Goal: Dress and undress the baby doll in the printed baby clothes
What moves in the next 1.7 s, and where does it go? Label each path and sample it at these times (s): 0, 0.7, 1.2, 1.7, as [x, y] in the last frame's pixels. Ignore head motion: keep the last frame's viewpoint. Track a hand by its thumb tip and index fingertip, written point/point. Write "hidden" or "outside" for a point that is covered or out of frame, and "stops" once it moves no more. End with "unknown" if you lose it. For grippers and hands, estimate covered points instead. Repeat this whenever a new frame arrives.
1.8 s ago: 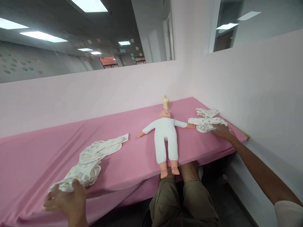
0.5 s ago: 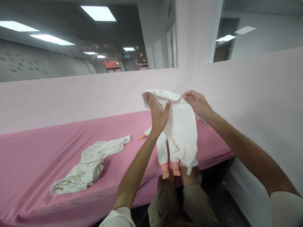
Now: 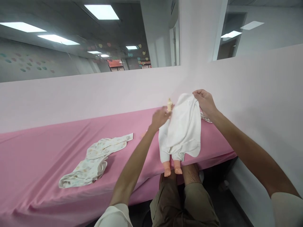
printed white baby shirt: [184, 127] [187, 129] [183, 129] [181, 120]
left hand: [172, 111]/[168, 107] [173, 114]/[174, 116] [181, 102]/[182, 103] [150, 106]/[154, 105]
right hand: [193, 94]/[193, 95] [208, 102]/[207, 102] [181, 106]/[182, 104] [191, 98]/[193, 95]

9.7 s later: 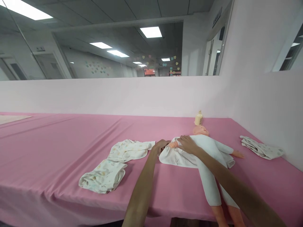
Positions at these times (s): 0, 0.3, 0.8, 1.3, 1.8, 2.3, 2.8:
printed white baby shirt: [182, 156] [179, 153] [183, 155] [183, 141] [185, 143] [186, 142] [200, 146]
baby doll: [208, 154] [210, 154] [209, 155] [207, 158] [204, 156] [204, 154] [202, 153]
left hand: [173, 142]/[169, 145] [168, 133]/[165, 136] [185, 139]/[182, 141] [194, 153]/[195, 144] [194, 151]/[194, 146] [223, 149]/[228, 144] [223, 143]/[223, 138]
right hand: [178, 146]/[178, 141] [178, 143]/[178, 139] [182, 138]/[182, 135] [194, 131]/[192, 130] [202, 134]/[201, 133] [240, 152]/[240, 153] [230, 161]/[232, 161]

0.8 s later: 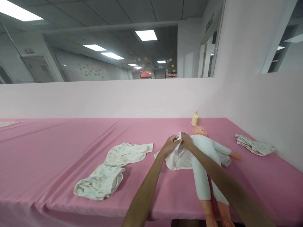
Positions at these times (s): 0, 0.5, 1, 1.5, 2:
printed white baby shirt: [181, 156] [181, 142] [182, 144] [184, 143] [198, 146]
baby doll: [206, 154] [205, 158] [202, 155] [202, 154] [200, 153]
left hand: [183, 140]/[180, 142] [192, 153]/[193, 144] [192, 151]/[192, 146] [220, 148]/[224, 143] [220, 142]/[219, 137]
right hand: [180, 139]/[180, 136] [191, 131]/[189, 131] [199, 135]/[198, 133] [236, 150]/[236, 151] [227, 160]/[229, 160]

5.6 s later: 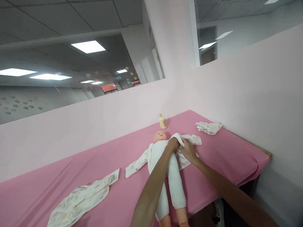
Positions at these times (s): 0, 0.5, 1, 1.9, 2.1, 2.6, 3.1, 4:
printed white baby shirt: [173, 148] [166, 153] [166, 157] [160, 157] [163, 159] [163, 160] [165, 159] [166, 159]
right hand: [182, 146]/[180, 141] [182, 157]/[179, 158] [171, 174]/[171, 164] [167, 168]/[168, 175] [168, 149]/[169, 151] [163, 144]/[164, 143] [169, 144]/[170, 143] [171, 140]/[171, 142]

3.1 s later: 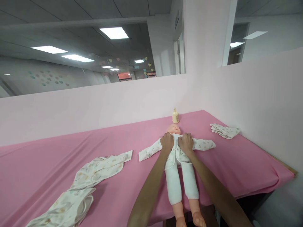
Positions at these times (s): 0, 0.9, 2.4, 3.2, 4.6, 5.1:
left hand: [169, 136]/[170, 137] [167, 136]/[167, 138] [172, 137]/[172, 139] [171, 137]/[174, 139] [172, 144]/[172, 141] [171, 143]/[172, 145]
right hand: [182, 137]/[183, 137] [185, 134]/[184, 136] [178, 137]/[175, 136] [175, 139]/[170, 138] [179, 143]/[177, 141] [181, 144]/[178, 143]

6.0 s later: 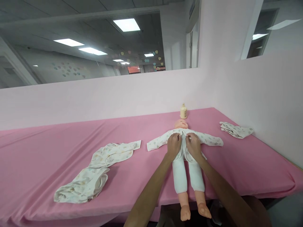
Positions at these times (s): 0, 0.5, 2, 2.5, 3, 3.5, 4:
left hand: [179, 136]/[181, 138] [181, 136]/[182, 137] [180, 135]/[181, 138] [180, 136]/[184, 136] [180, 144]/[180, 143] [177, 149]/[180, 149] [179, 146]/[181, 147]
right hand: [188, 136]/[185, 137] [186, 136]/[184, 137] [184, 138]/[181, 136] [184, 138]/[181, 135] [186, 148]/[183, 146] [190, 151]/[186, 150] [192, 145]/[190, 143]

